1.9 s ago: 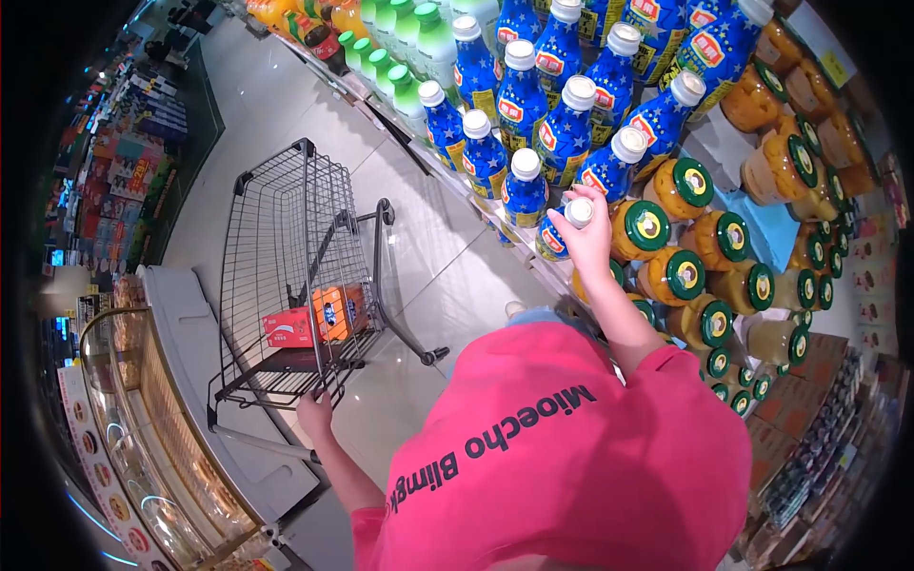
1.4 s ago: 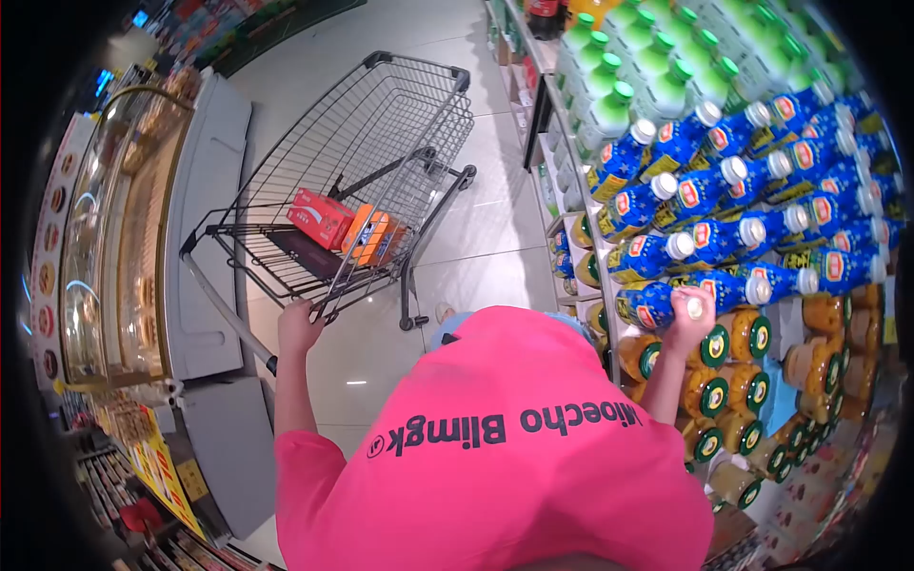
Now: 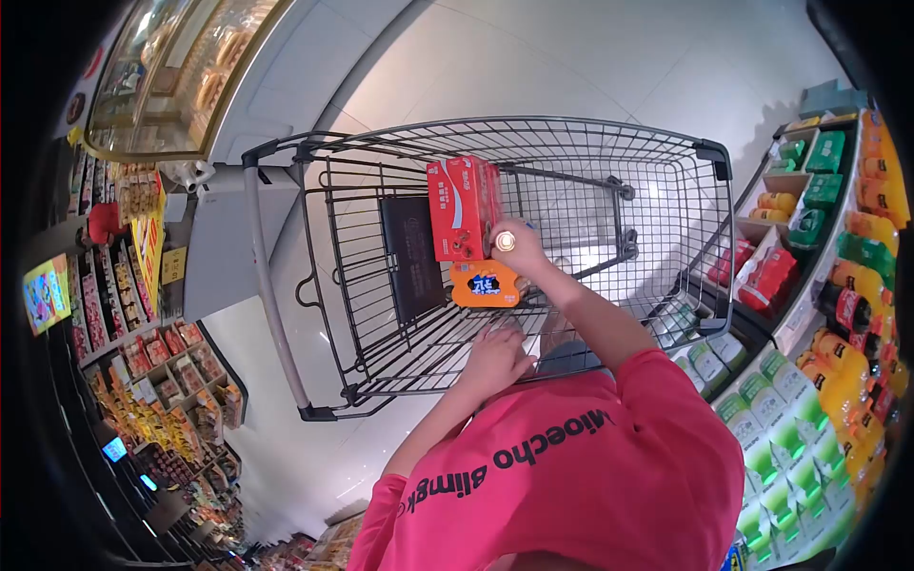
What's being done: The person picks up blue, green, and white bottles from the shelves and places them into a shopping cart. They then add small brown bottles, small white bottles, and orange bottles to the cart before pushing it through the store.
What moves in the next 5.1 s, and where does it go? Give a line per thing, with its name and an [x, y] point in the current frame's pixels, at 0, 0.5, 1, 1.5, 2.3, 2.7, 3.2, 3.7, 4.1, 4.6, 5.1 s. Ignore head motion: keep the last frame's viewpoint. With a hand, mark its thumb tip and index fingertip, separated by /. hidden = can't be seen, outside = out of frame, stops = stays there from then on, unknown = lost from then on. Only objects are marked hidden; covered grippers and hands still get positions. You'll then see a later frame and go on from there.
wire shopping cart: [493, 250] [508, 255] [562, 283] [563, 320] [578, 384] [572, 404] [565, 377] [562, 346] [573, 432] outside [509, 410]
blue bottle with white cap: [511, 238] [508, 244] [505, 240] [516, 274] [497, 286] stops
blue bottle with white cap: [620, 514] [620, 514] [620, 514] [620, 514] [629, 519] [631, 501] [631, 505] [627, 514] [622, 565] [631, 533] [567, 428]
left hand: [530, 357]/[521, 341] [497, 284]/[469, 246] [501, 248]/[488, 235] [510, 305]/[523, 278] [574, 419]/[579, 404] [577, 431]/[580, 411] [574, 413]/[585, 387] [579, 389]/[582, 362] [603, 446]/[621, 412] outside/[640, 566] [560, 479]/[584, 475]
right hand: [495, 249]/[496, 240] [526, 268]/[531, 237] [604, 360]/[610, 357] [586, 377]/[590, 378] outside [636, 548]/[641, 553] [639, 546]/[641, 551] [636, 552]/[636, 557] outside outside [612, 430]/[631, 412]

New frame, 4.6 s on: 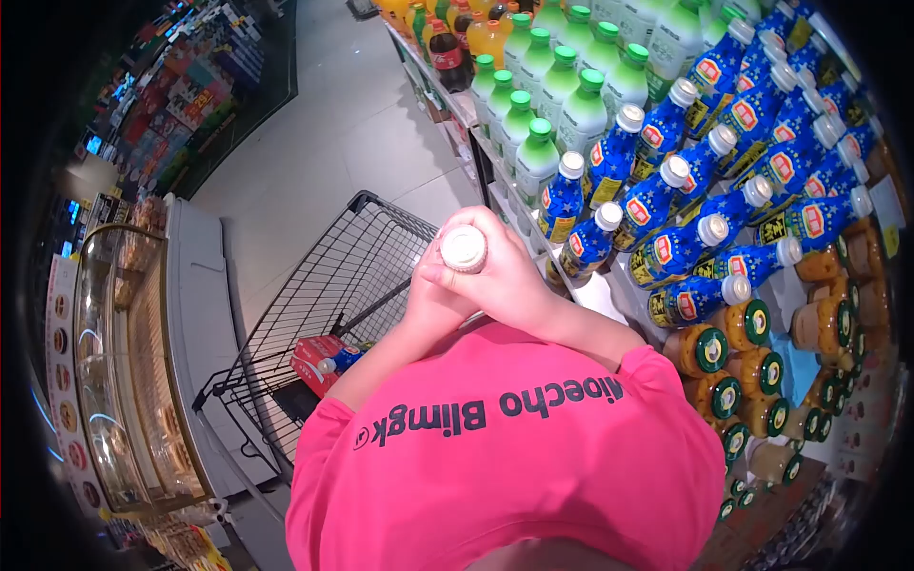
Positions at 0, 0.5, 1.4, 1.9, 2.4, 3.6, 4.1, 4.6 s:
wire shopping cart: [336, 328] [307, 348] [331, 333] [336, 329] [336, 331] [343, 305] stops
blue bottle with white cap: [461, 264] [323, 310] [329, 339] [333, 340] [333, 338] [327, 335] stops
left hand: [500, 282]/[481, 239] [319, 320]/[296, 295] [323, 336]/[311, 329] [322, 348]/[314, 344] [316, 348]/[311, 347] [316, 376]/[303, 375] [261, 450]/[246, 458] [266, 462]/[258, 473]
right hand: [429, 271]/[450, 236] [392, 287]/[393, 269] [423, 311]/[428, 302] [422, 316]/[434, 308] [426, 314]/[435, 305] [419, 289]/[423, 287] [404, 267]/[402, 261] [526, 137]/[542, 130]

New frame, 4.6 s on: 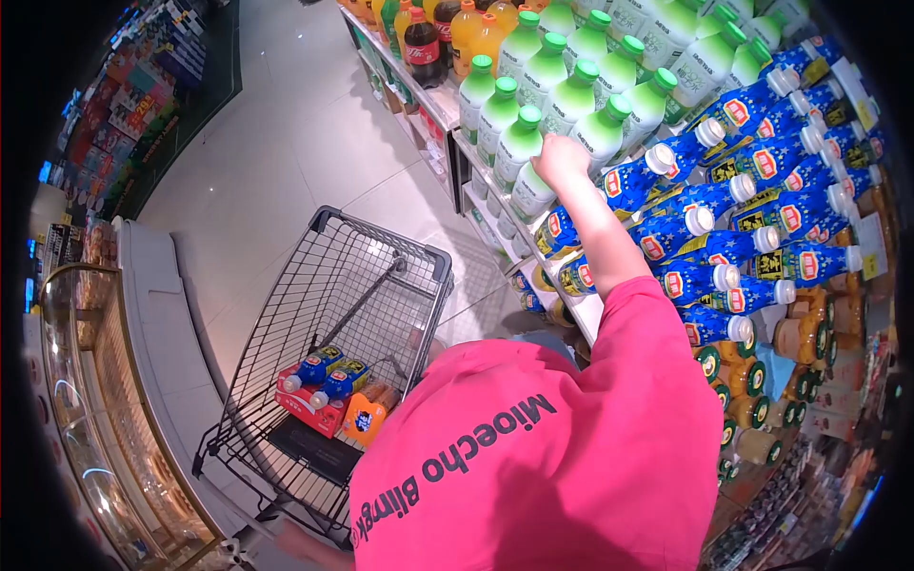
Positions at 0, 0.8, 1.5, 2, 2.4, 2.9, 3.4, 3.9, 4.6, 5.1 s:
wire shopping cart: [336, 357] [338, 376] stops
green and white bottle with green cap: [538, 184] [528, 162] [369, 343] [388, 382] [381, 383] [376, 387] [376, 385] [377, 383] stops
green and white bottle with green cap: [517, 148] [517, 148] [517, 148] [517, 148] [517, 148] [517, 148] [514, 155] [504, 175] [381, 273] [352, 378]
left hand: [291, 521]/[285, 531] [262, 517]/[248, 525] [371, 371]/[329, 360] [381, 390]/[367, 377] [377, 399]/[356, 379] [371, 406]/[350, 396] [368, 402]/[351, 402] [369, 397]/[345, 399] [368, 396]/[344, 390] [367, 404]/[351, 399]
right hand: [535, 161]/[551, 150] [514, 134]/[523, 106] [346, 373]/[339, 355] [365, 402]/[359, 389] [379, 397]/[366, 388] [408, 228]/[406, 210] [510, 129]/[531, 108] [502, 168]/[517, 149] [369, 231]/[377, 205] [349, 372]/[344, 355]

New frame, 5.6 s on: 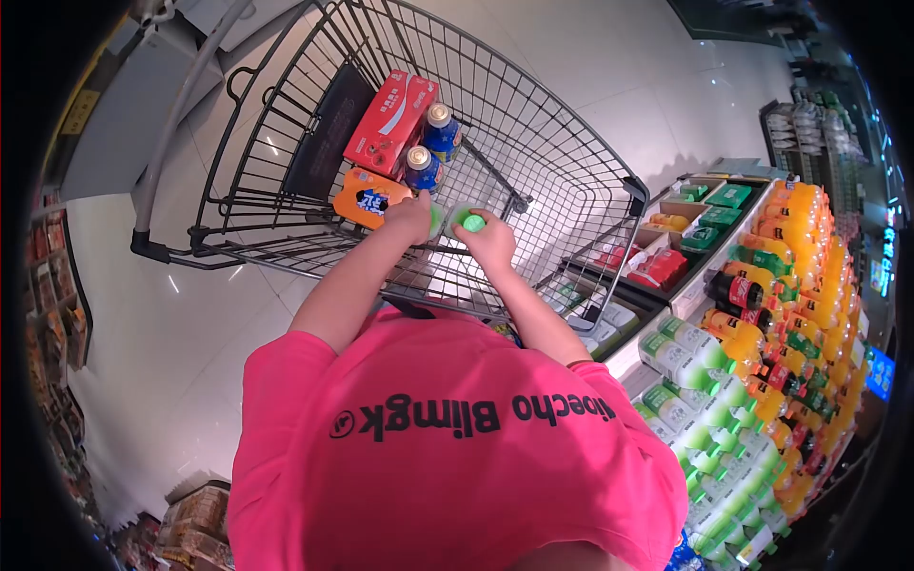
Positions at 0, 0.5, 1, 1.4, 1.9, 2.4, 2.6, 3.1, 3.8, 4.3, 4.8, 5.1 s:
wire shopping cart: [421, 171] [421, 171] [421, 171] [421, 171] [429, 163] [439, 156] [440, 151] [463, 136] [519, 107] [577, 96] [628, 90] [641, 92]
green and white bottle with green cap: [430, 221] [431, 222] [429, 221] [427, 193] stops
green and white bottle with green cap: [466, 224] [460, 239] [465, 243] [483, 251] stops
left hand: [418, 231]/[419, 202] [418, 227]/[418, 202] [429, 230]/[414, 204] [376, 258]/[362, 227] [378, 286]/[345, 279] [402, 278]/[362, 277] [419, 266]/[376, 264] [254, 77]/[230, 26] [339, 20]/[325, 8] outside [565, 14]/[531, 0] outside
right hand: [455, 227]/[474, 213] [446, 247]/[459, 226] [451, 250]/[460, 226] [484, 275]/[490, 258] [490, 288]/[498, 295] [519, 268]/[526, 278] [532, 255]/[539, 265] [578, 233]/[580, 240] [635, 189]/[636, 194] [479, 43]/[509, 25] [540, 49]/[549, 65] [584, 62]/[586, 81]

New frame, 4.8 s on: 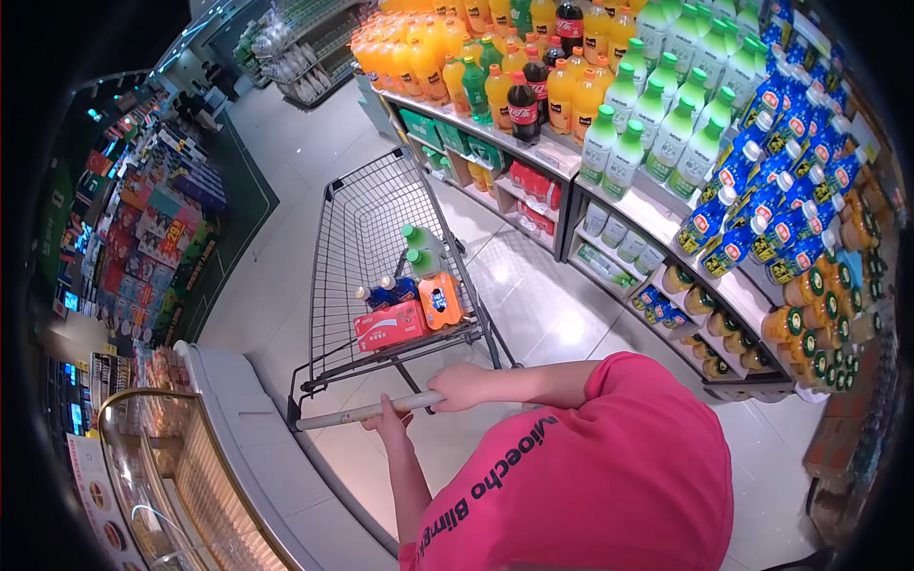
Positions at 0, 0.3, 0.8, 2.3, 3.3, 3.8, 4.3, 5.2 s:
wire shopping cart: [386, 278] [381, 258] [373, 243] [368, 198] [383, 193] stops
left hand: [384, 394]/[371, 411] [337, 393]/[320, 389] [333, 351]/[330, 367] [340, 285]/[338, 304] [349, 285]/[346, 304] [350, 287]/[345, 304] [352, 297]/[345, 313] [355, 281]/[354, 301]
right hand: [437, 410]/[441, 394] [430, 374]/[438, 361] [413, 303]/[425, 301] [413, 221]/[427, 231] [434, 229]/[451, 232] [435, 225]/[450, 227] [437, 223]/[451, 227] [440, 213]/[453, 216]

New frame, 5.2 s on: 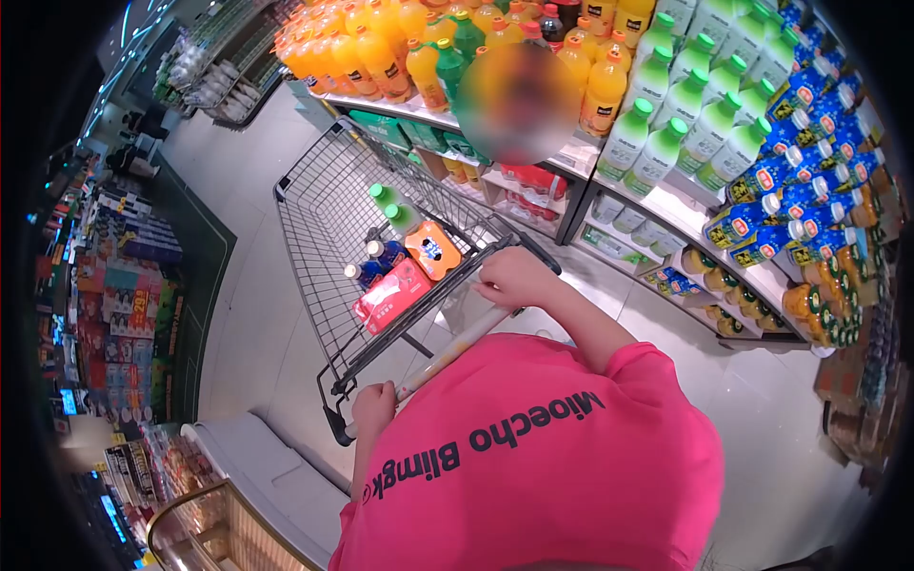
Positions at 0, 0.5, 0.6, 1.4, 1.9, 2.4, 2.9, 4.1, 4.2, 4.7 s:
wire shopping cart: [386, 257] [395, 253] [390, 253] [396, 253] [400, 267] [409, 269] [426, 284] [403, 275] stops
green and white bottle with green cap: [386, 198] [386, 198] [386, 198] [386, 198] [386, 198] [386, 198] [386, 198] [384, 240] [376, 249] [392, 290]
left hand: [388, 381]/[392, 398] [399, 377]/[399, 389] [413, 366]/[413, 369] [451, 352]/[446, 338] [361, 377]/[346, 364] [397, 412]/[397, 379] [340, 353]/[329, 333] [376, 247]/[380, 228] [371, 255]/[373, 235] [387, 298]/[390, 279]
right hand: [481, 290]/[496, 286] [558, 245]/[567, 248] [587, 241]/[594, 246] [471, 326]/[472, 318] [435, 333]/[446, 338] [487, 326]/[495, 324] [562, 322]/[568, 318] [589, 289]/[585, 235] [592, 291]/[590, 237] [593, 292]/[593, 237]

